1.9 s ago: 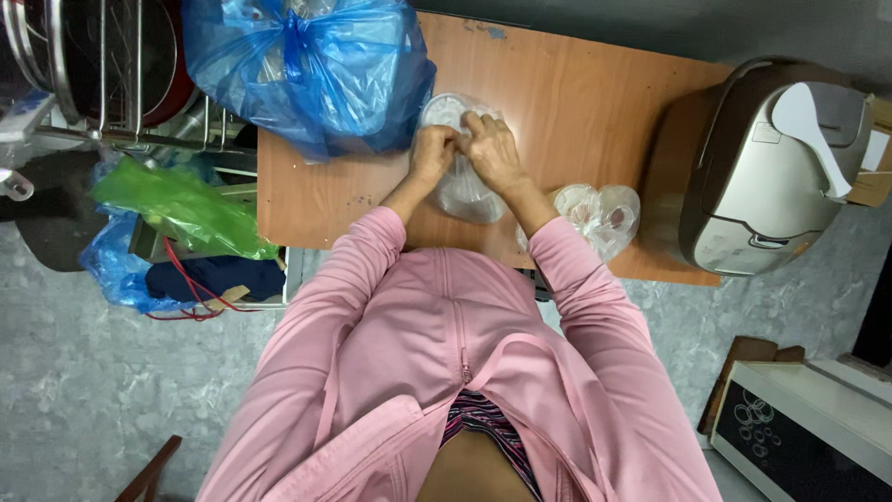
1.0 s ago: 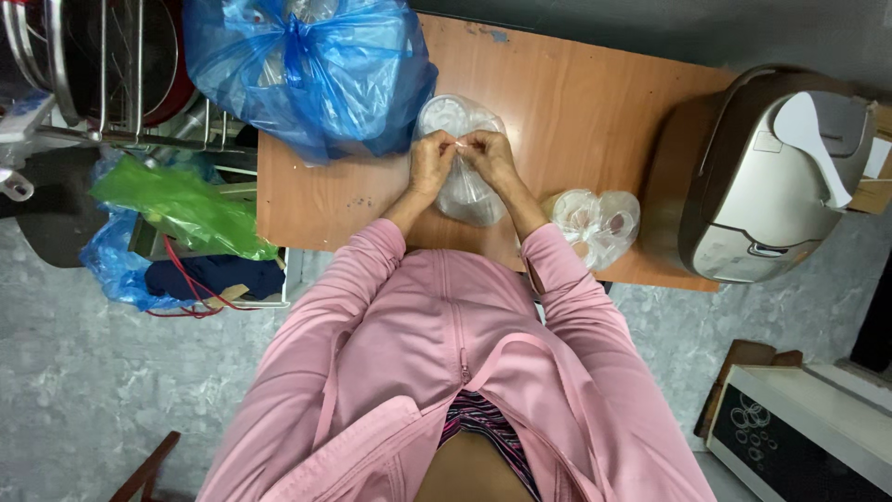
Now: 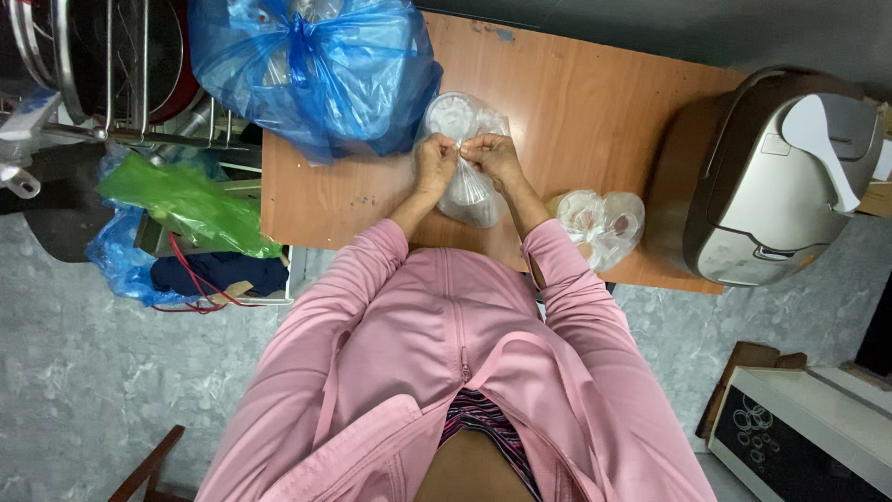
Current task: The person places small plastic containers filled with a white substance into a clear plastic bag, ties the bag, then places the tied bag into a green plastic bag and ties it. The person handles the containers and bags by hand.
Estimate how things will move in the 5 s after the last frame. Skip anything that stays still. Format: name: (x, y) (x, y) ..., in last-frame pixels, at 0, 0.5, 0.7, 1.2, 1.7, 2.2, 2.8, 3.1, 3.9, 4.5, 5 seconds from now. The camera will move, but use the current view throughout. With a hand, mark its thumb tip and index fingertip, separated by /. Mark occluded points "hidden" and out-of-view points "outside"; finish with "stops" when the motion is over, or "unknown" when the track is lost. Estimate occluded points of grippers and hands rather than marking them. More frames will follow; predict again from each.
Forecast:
larger knotted clear bag of containers: (466, 159) (456, 165) (442, 174) (454, 180) (494, 139) stops
smaller knotted clear bag of containers: (598, 227) (598, 227) (598, 227) (598, 227) (598, 227) (598, 227) (598, 227) (598, 227) (598, 227) (598, 227) (594, 201)
green plastic bag: (188, 205) (188, 205) (188, 205) (188, 205) (215, 195) (306, 152) (352, 179) (376, 187) (330, 161) (357, 226) (333, 222)
left hand: (453, 147)/(453, 144) (455, 150)/(464, 144) (428, 175)/(427, 160) (213, 250)/(225, 241) (216, 222)/(190, 197) (152, 151)/(142, 144) (403, 237)/(414, 224) (380, 266)/(390, 228) (236, 253)/(254, 241) (293, 237)/(305, 208) (313, 233)/(307, 201)
right hand: (464, 149)/(464, 146) (454, 146)/(468, 139) (451, 148)/(460, 138) (456, 152)/(468, 153) (420, 171)/(437, 149) (349, 214)/(350, 162) (403, 180)/(414, 150) (456, 144)/(454, 141) (402, 297)/(402, 273) (495, 203)/(495, 196) (572, 198)/(590, 211)

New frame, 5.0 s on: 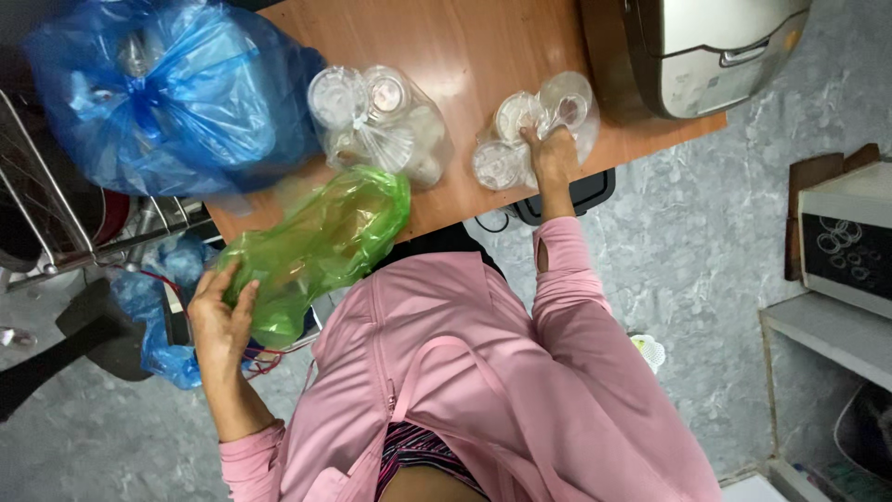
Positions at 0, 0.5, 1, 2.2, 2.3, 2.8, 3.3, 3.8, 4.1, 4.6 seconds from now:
smaller knotted clear bag of containers: (537, 132) (535, 137) (528, 139) (525, 142) (524, 132) (381, 192) (290, 279) (315, 225) (313, 212) (286, 235)
green plastic bag: (318, 248) (315, 245) (314, 246) (312, 236) (312, 234) (298, 221) (251, 237) (313, 187) (333, 182) (308, 195)
left hand: (254, 285)/(235, 260) (256, 285)/(237, 261) (257, 286)/(238, 263) (257, 270)/(232, 245) (257, 268)/(224, 237) (252, 236)/(201, 185) (246, 282)/(240, 234) (317, 282)/(312, 247) (300, 257)/(273, 226) (283, 239)/(259, 196)
right hand: (523, 134)/(549, 139) (525, 144)/(545, 143) (524, 140)/(544, 140) (536, 144)/(553, 138) (538, 138)/(550, 126) (440, 192)/(441, 170) (309, 237)/(314, 228) (331, 180)/(339, 179) (331, 178)/(339, 176) (299, 210)/(303, 201)

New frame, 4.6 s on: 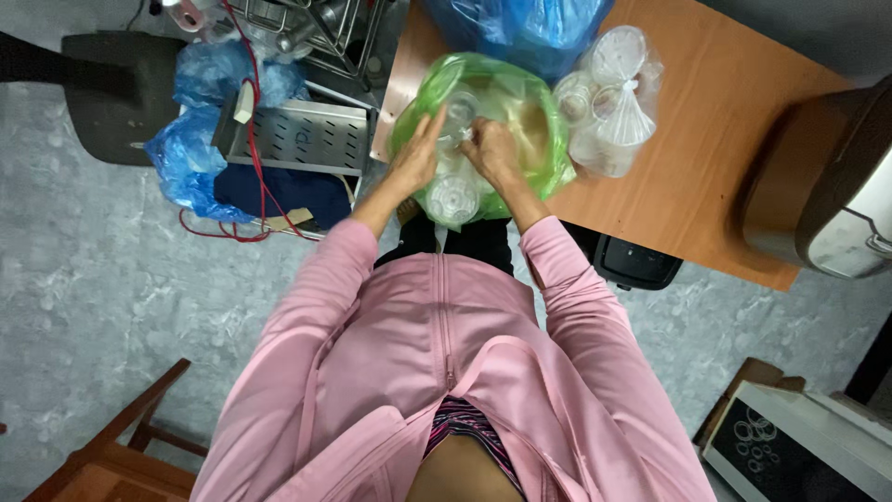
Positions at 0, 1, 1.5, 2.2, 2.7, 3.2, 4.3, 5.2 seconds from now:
smaller knotted clear bag of containers: (454, 160) (425, 132) (428, 129) (442, 146) (442, 148) (439, 153) (444, 166) (441, 166)
green plastic bag: (484, 137) (422, 129) (466, 143) (475, 165) (472, 166) (469, 164) (465, 175) (461, 178)
left hand: (423, 158)/(439, 106) (406, 134)/(403, 124) (399, 127)/(404, 121) (419, 141)/(426, 133) (417, 147)/(423, 136) (418, 149)/(426, 142) (426, 158)/(432, 146) (423, 154)/(427, 147)
right hand: (466, 145)/(475, 138) (463, 153)/(492, 107) (565, 156)/(557, 139) (555, 208)/(577, 178) (546, 209)/(572, 173) (479, 188)/(475, 179) (486, 141)/(478, 148) (470, 173)/(467, 178)

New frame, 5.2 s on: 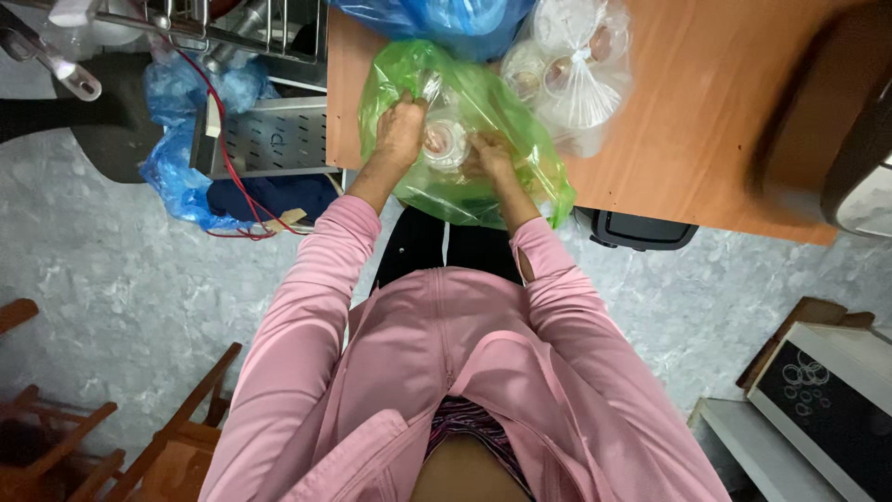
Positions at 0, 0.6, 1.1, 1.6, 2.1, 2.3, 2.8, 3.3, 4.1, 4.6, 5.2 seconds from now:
larger knotted clear bag of containers: (571, 70) (571, 70) (571, 70) (594, 39) (582, 35) (577, 37) (565, 22) (560, 28) (573, 30) stops
smaller knotted clear bag of containers: (440, 128) (440, 121) (438, 110) (448, 107) (441, 102) (441, 102) (441, 102) (441, 102) (419, 104) (427, 111) (428, 108)
green plastic bag: (463, 139) (469, 129) (468, 120) (475, 118) (473, 111) (471, 110) (465, 112) (464, 108) stops
left hand: (417, 119)/(420, 110) (420, 125)/(419, 102) (416, 116)/(420, 97) (434, 120)/(435, 82) (430, 120)/(431, 67) (424, 124)/(420, 75) (418, 129)/(417, 85) (391, 112)/(396, 79) (363, 98)/(372, 77) (369, 99)/(371, 80) (368, 116)/(368, 63)
right hand: (472, 132)/(470, 138) (500, 124)/(499, 111) (625, 45)/(621, 45) (568, 41)/(583, 31) (577, 35)/(588, 23) (578, 32)/(588, 23) (572, 16)/(586, 8) (576, 20)/(590, 13) (451, 105)/(432, 93) (439, 109)/(420, 99) (439, 111)/(424, 103)

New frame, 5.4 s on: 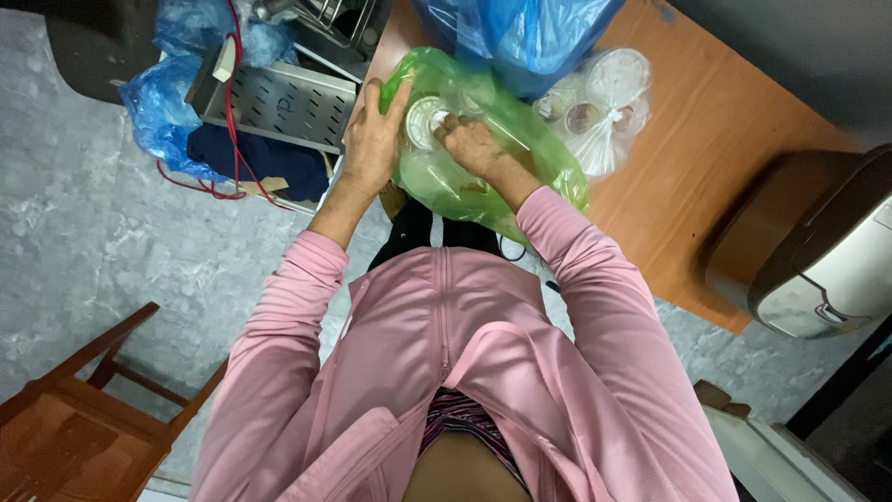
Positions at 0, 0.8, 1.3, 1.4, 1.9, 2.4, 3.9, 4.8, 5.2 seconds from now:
smaller knotted clear bag of containers: (438, 131) (449, 146) (449, 142) (449, 140) (451, 139) (433, 130) (417, 112) (413, 108) (410, 114)
green plastic bag: (482, 145) (478, 152) (477, 151) (477, 149) (477, 144) (446, 143) (445, 131) (434, 124) (431, 123)
left hand: (388, 125)/(405, 78) (380, 142)/(403, 84) (386, 143)/(401, 87) (388, 140)/(402, 82) (376, 136)/(413, 73) (378, 130)/(400, 66) (390, 104)/(391, 81) stops
right hand: (453, 140)/(443, 129) (472, 152)/(471, 139) (464, 136)/(468, 121) (459, 137)/(463, 122) (446, 167)/(434, 143) (432, 135)/(419, 123) (593, 119)/(623, 117) (610, 119)/(620, 123) (619, 126)/(628, 129)

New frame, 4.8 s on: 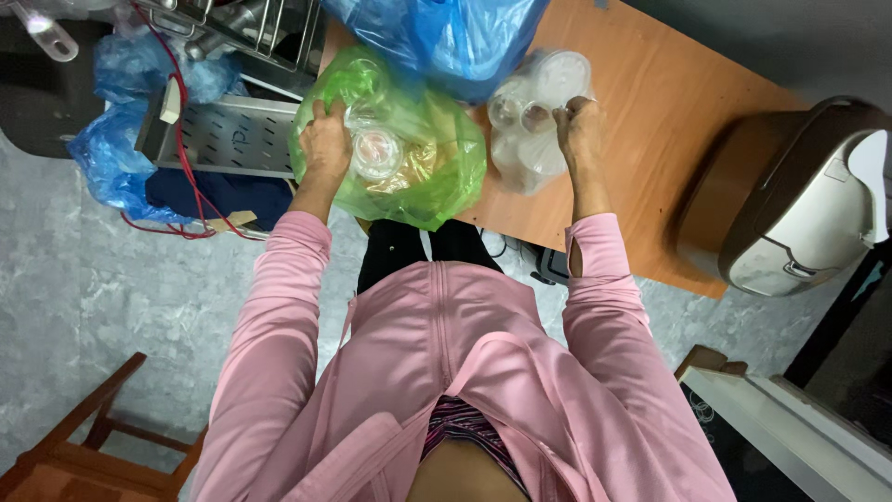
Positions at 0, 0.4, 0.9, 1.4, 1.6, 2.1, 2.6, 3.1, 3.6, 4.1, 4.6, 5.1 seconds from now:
larger knotted clear bag of containers: (539, 120) (542, 122) (552, 135) (570, 131) (570, 133) (591, 144) (582, 134) (446, 136) (321, 178) (335, 184) (333, 184) (341, 186)
smaller knotted clear bag of containers: (368, 128) (367, 135) (366, 138) (345, 139) (345, 139) (345, 139) (345, 139) (345, 139) hidden hidden hidden hidden
green plastic bag: (390, 141) (387, 140) (385, 140) (370, 136) (370, 136) (370, 136) (370, 136) (358, 148) (361, 171) (351, 167) (362, 159) (361, 165)
left hand: (340, 128)/(340, 105) (341, 133)/(337, 102) (345, 135)/(337, 105) (388, 110)/(385, 106) (488, 137)/(511, 98) (532, 132)/(554, 96) (417, 167)/(410, 141) (457, 230)/(461, 222) (451, 246)/(447, 227) (430, 243)/(425, 235) (455, 232)/(457, 224) (425, 257)/(421, 223)
right hand: (557, 114)/(566, 116) (566, 119)/(575, 121) (584, 130)/(589, 135) (607, 125)/(610, 134) (611, 127)/(613, 136) (626, 136)/(632, 144) (630, 129)/(632, 134) (511, 100)/(522, 111) (340, 156)/(348, 143) (356, 191)/(362, 175) (348, 192)/(350, 176) (373, 196)/(374, 179)

